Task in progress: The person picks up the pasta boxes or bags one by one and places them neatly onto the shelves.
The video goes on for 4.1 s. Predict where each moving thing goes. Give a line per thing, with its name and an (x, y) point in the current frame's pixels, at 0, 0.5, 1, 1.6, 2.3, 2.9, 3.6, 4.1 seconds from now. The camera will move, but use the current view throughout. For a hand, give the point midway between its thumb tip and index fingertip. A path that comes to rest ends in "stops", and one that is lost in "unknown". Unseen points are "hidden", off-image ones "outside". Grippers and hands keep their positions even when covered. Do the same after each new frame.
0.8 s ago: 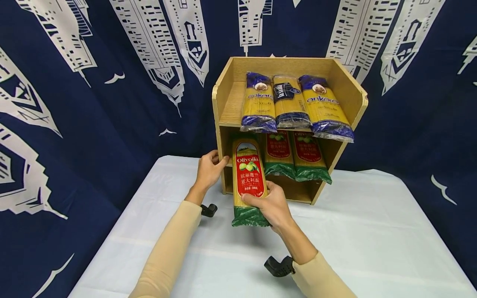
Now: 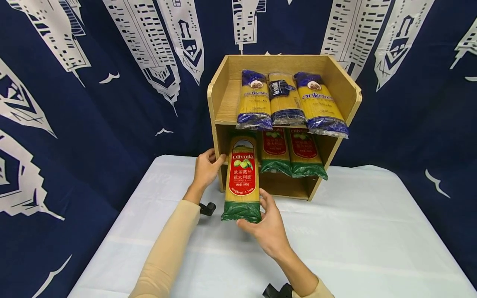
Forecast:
green and red Olivoila spaghetti bag: (242, 176) (241, 168) (245, 159) (245, 158) (247, 152) (246, 145) stops
right hand: (252, 203) (250, 191) (257, 185) (245, 208) (242, 186) (242, 173) (246, 182) (260, 188)

